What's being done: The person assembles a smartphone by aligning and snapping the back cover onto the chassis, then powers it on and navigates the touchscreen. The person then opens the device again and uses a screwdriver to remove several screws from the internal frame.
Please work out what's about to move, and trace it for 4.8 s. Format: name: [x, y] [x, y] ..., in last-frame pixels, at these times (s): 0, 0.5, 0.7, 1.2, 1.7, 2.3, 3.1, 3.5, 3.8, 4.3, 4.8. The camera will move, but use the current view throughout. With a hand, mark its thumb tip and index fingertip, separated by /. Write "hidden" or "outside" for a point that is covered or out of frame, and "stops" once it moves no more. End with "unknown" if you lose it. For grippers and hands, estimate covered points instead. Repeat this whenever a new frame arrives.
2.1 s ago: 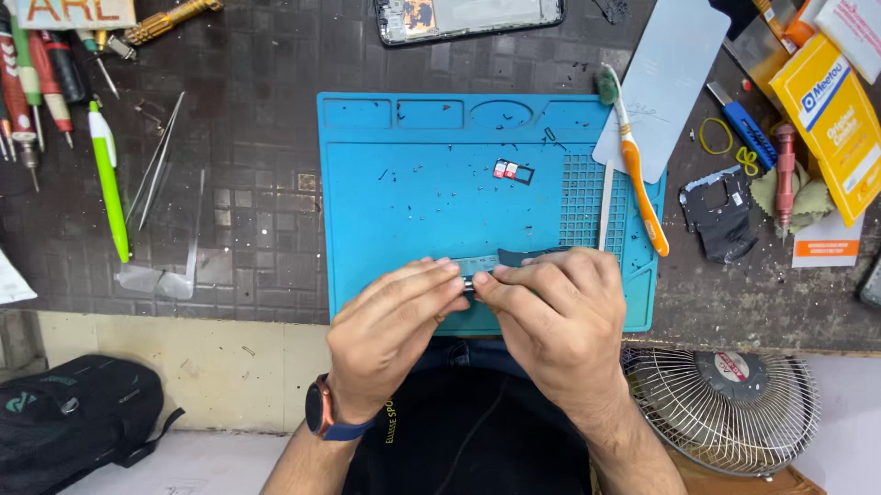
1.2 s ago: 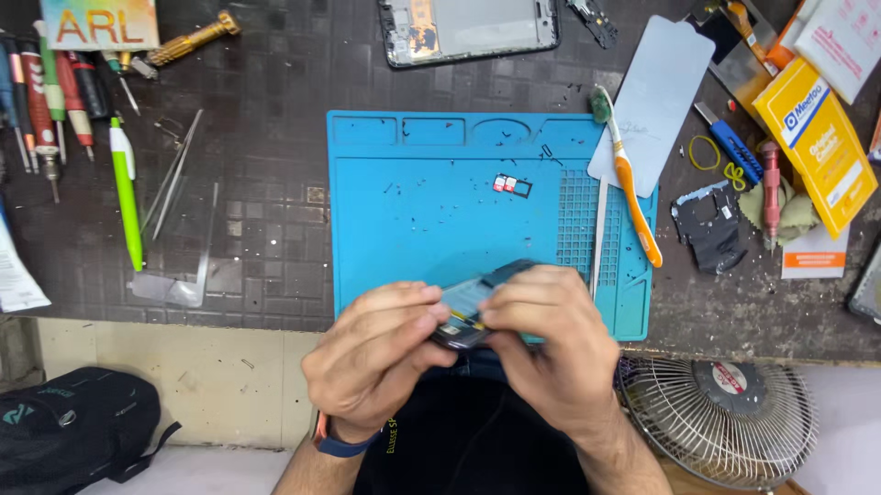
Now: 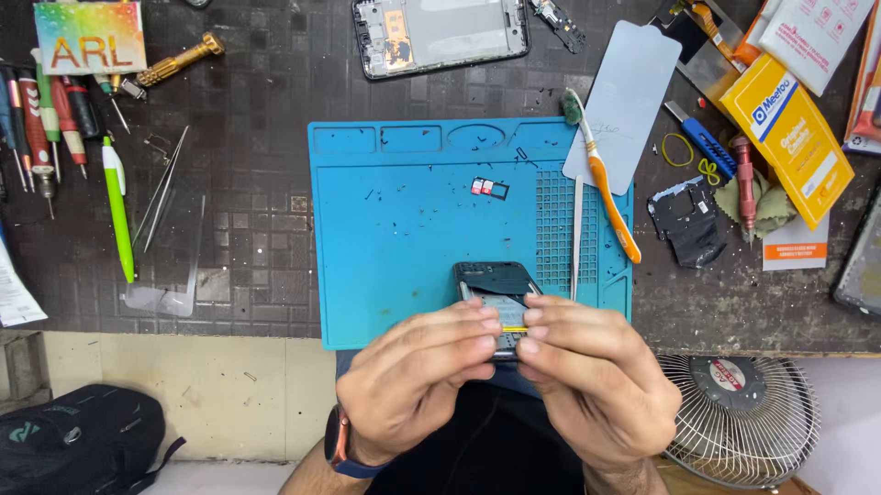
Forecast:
black smartphone: [501, 312] [513, 318] [519, 316] [515, 291] [513, 286] [463, 291] [477, 316] [504, 316] [507, 317] [521, 306] [522, 306]
left hand: [494, 355]/[485, 333] [514, 365]/[494, 297] [490, 322]/[492, 294] [501, 312]/[508, 282] [499, 305]/[512, 287] [420, 302]/[422, 275] [451, 336]/[435, 298] [487, 370]/[480, 324] [524, 390]/[528, 336] [470, 326]/[502, 291] [471, 313]/[504, 288]
right hand: [513, 353]/[531, 338] [536, 342]/[555, 338] [573, 325]/[594, 319] [529, 298]/[540, 288] [533, 296]/[544, 290] [496, 305]/[502, 289] [513, 311]/[534, 303] [507, 312]/[535, 293] [525, 370]/[556, 338] [504, 321]/[540, 330] [530, 320]/[558, 320]

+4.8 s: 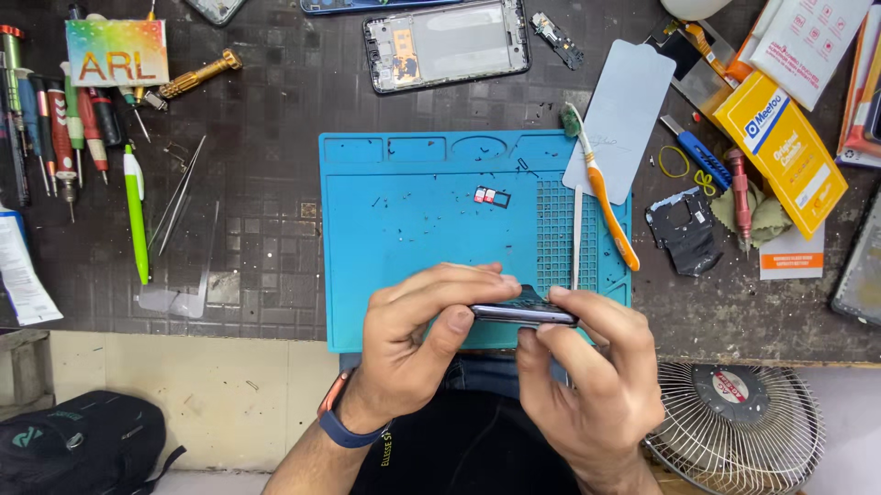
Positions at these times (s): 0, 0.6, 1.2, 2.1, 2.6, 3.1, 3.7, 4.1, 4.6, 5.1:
black smartphone: [518, 307] [505, 310] [502, 315] [508, 312] [505, 310] [462, 294] [433, 284] [467, 294] [533, 288] [590, 283]
left hand: [469, 311]/[501, 289] [479, 326]/[473, 299] [479, 383]/[479, 343] [500, 346]/[502, 324] [489, 332]/[482, 321] [458, 319]/[434, 300] [410, 301]/[384, 285] [469, 320]/[447, 307] [439, 328]/[444, 290] [480, 341]/[480, 320]
right hand: [527, 322]/[552, 320] [519, 343]/[551, 341] [506, 351]/[541, 346] [558, 340]/[586, 314] [536, 313]/[550, 305] [507, 299]/[521, 278] [495, 295]/[507, 278] [479, 323]/[495, 295] [509, 301]/[531, 293] [604, 308]/[597, 287]

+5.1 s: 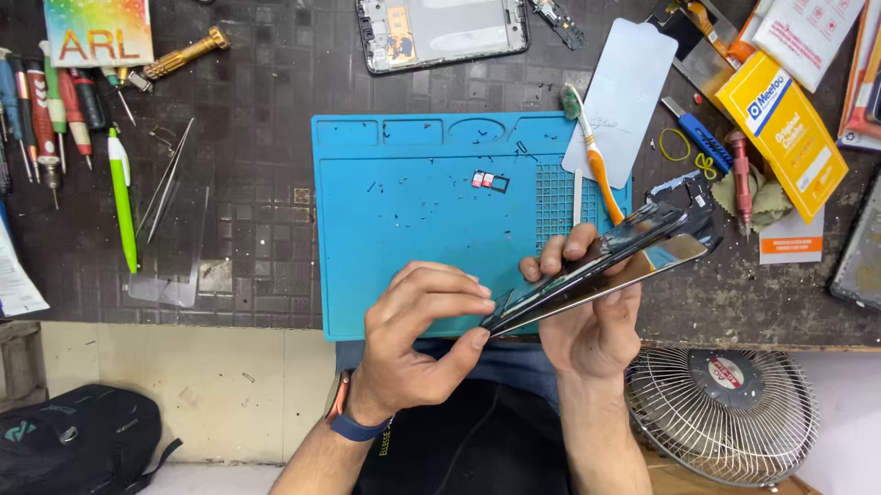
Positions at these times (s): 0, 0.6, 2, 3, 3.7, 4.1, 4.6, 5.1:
black smartphone: [595, 268] [594, 282] [461, 244] [466, 243] [475, 256] [475, 262] [480, 256] [477, 255]
left hand: [482, 328]/[482, 306] [476, 320]/[481, 313] [413, 193]/[453, 178] [421, 204]/[457, 179] [418, 211]/[472, 183] [419, 213]/[479, 201] [420, 201]/[512, 184] [417, 198]/[510, 190]
right hand: [609, 293]/[602, 272] [610, 306]/[602, 263] [469, 298]/[514, 213] [507, 272]/[517, 221] [498, 281]/[521, 234] [507, 284]/[526, 236] [508, 310]/[530, 235] [536, 322]/[541, 307]

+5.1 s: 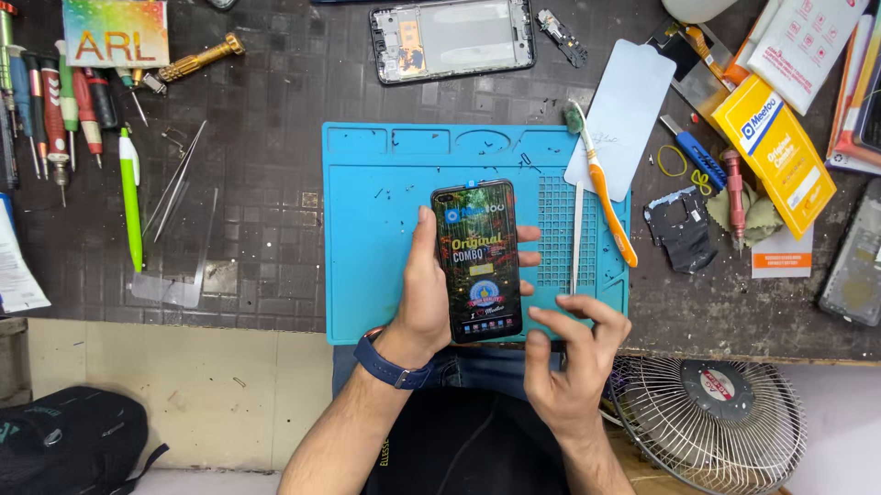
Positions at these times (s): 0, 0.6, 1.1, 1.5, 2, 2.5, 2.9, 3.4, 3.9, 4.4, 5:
right hand: [533, 328]/[537, 313] [521, 335]/[521, 328] [507, 338]/[516, 327] [484, 355]/[484, 330] [462, 342]/[468, 303] [491, 349]/[492, 318] [475, 339]/[476, 306] [478, 343]/[476, 304] [473, 342]/[476, 306] [475, 360]/[468, 328] [469, 358]/[463, 329]

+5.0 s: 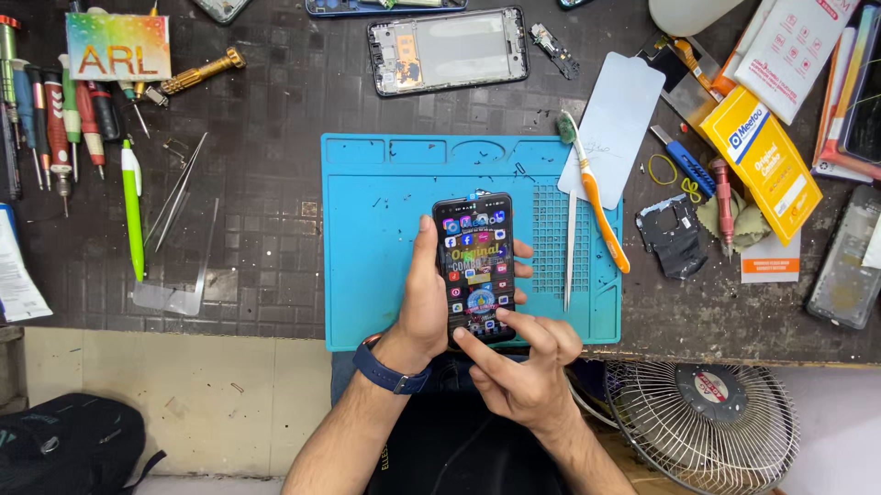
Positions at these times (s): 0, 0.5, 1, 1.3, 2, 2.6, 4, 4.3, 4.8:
left hand: [422, 216]/[509, 221] [422, 216]/[508, 219] [420, 214]/[507, 221] [424, 215]/[515, 240] [424, 220]/[504, 229] [407, 218]/[496, 214] [409, 221]/[495, 217] [413, 221]/[497, 222] [420, 226]/[500, 232]
right hand: [466, 366]/[460, 338] [479, 362]/[469, 328] [492, 336]/[492, 275] [492, 336]/[492, 255] [472, 312]/[482, 224] [472, 387]/[484, 313] [458, 370]/[468, 290] [447, 352]/[455, 270] [456, 305]/[476, 220]

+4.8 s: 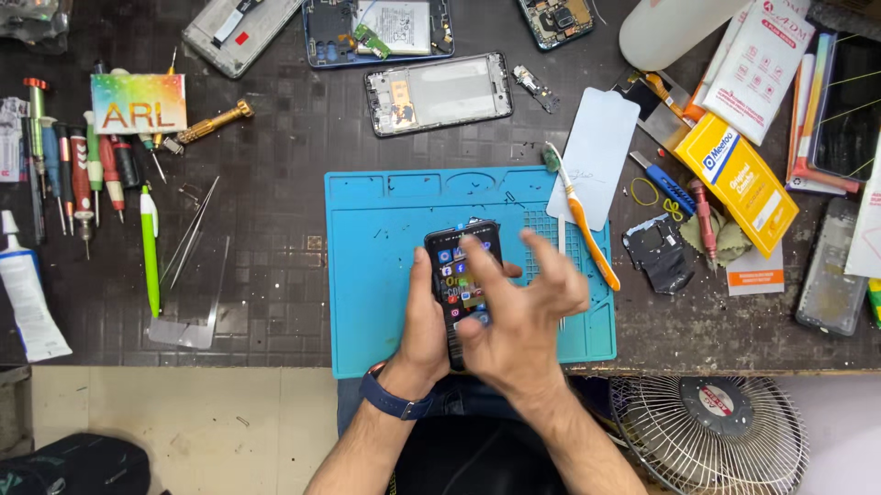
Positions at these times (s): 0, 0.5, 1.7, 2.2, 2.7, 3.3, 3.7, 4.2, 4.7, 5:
right hand: [453, 323]/[469, 243] [468, 397]/[471, 325] [503, 364]/[488, 282] [518, 350]/[499, 273] [458, 355]/[457, 283] [465, 355]/[466, 284] [449, 363]/[443, 298] [453, 362]/[444, 298] [486, 347]/[485, 281] [511, 342]/[521, 273]

